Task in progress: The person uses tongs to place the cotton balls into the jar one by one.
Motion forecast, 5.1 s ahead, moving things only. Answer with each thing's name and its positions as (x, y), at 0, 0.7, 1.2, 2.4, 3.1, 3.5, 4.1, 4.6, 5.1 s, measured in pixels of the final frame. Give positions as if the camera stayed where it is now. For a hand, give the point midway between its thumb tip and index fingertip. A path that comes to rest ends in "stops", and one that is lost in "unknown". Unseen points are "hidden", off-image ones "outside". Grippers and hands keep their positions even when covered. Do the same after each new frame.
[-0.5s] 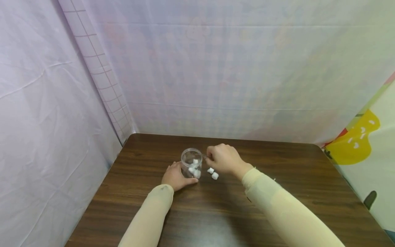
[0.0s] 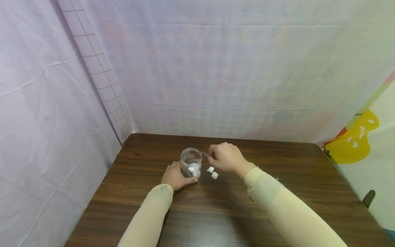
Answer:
metal tongs: (205, 154) (220, 157) (225, 163) (222, 163) (221, 163) (222, 163) (223, 158) (214, 149) (205, 151)
white cotton ball: hidden (215, 160) (215, 160) (215, 160) (215, 160) (216, 160) (216, 155) (205, 146) (196, 147)
right hand: (216, 157) (229, 160) (233, 164) (231, 166) (232, 165) (233, 165) (233, 161) (224, 154) (216, 155)

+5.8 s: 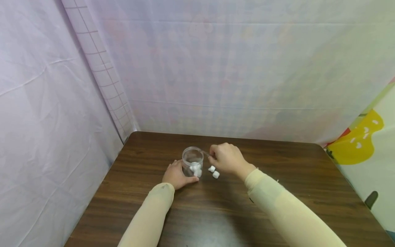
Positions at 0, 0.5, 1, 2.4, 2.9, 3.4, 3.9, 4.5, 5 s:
metal tongs: (206, 153) (212, 151) (224, 158) (220, 170) (218, 171) (219, 168) (223, 165) (221, 156) (209, 150)
white cotton ball: (212, 169) (212, 169) (212, 169) (212, 169) (211, 169) (212, 167) (216, 163) (213, 152) (201, 147)
right hand: (217, 156) (223, 155) (234, 161) (230, 173) (228, 174) (230, 171) (234, 168) (231, 159) (221, 154)

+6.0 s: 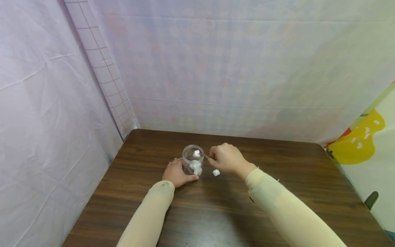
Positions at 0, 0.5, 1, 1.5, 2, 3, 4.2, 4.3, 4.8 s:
metal tongs: (205, 156) (205, 156) (216, 150) (224, 170) (222, 173) (222, 174) (212, 150) (209, 151) (205, 154)
white cotton ball: (216, 173) (216, 173) (216, 173) (216, 173) (216, 173) (216, 173) (204, 148) (202, 149) (198, 154)
right hand: (217, 159) (216, 159) (226, 155) (234, 171) (231, 174) (232, 176) (223, 154) (220, 155) (216, 158)

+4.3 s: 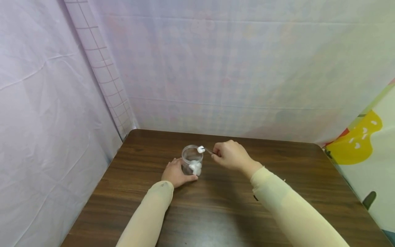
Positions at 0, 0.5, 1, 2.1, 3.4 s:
metal tongs: (208, 151) (204, 154) hidden (225, 153) (236, 169)

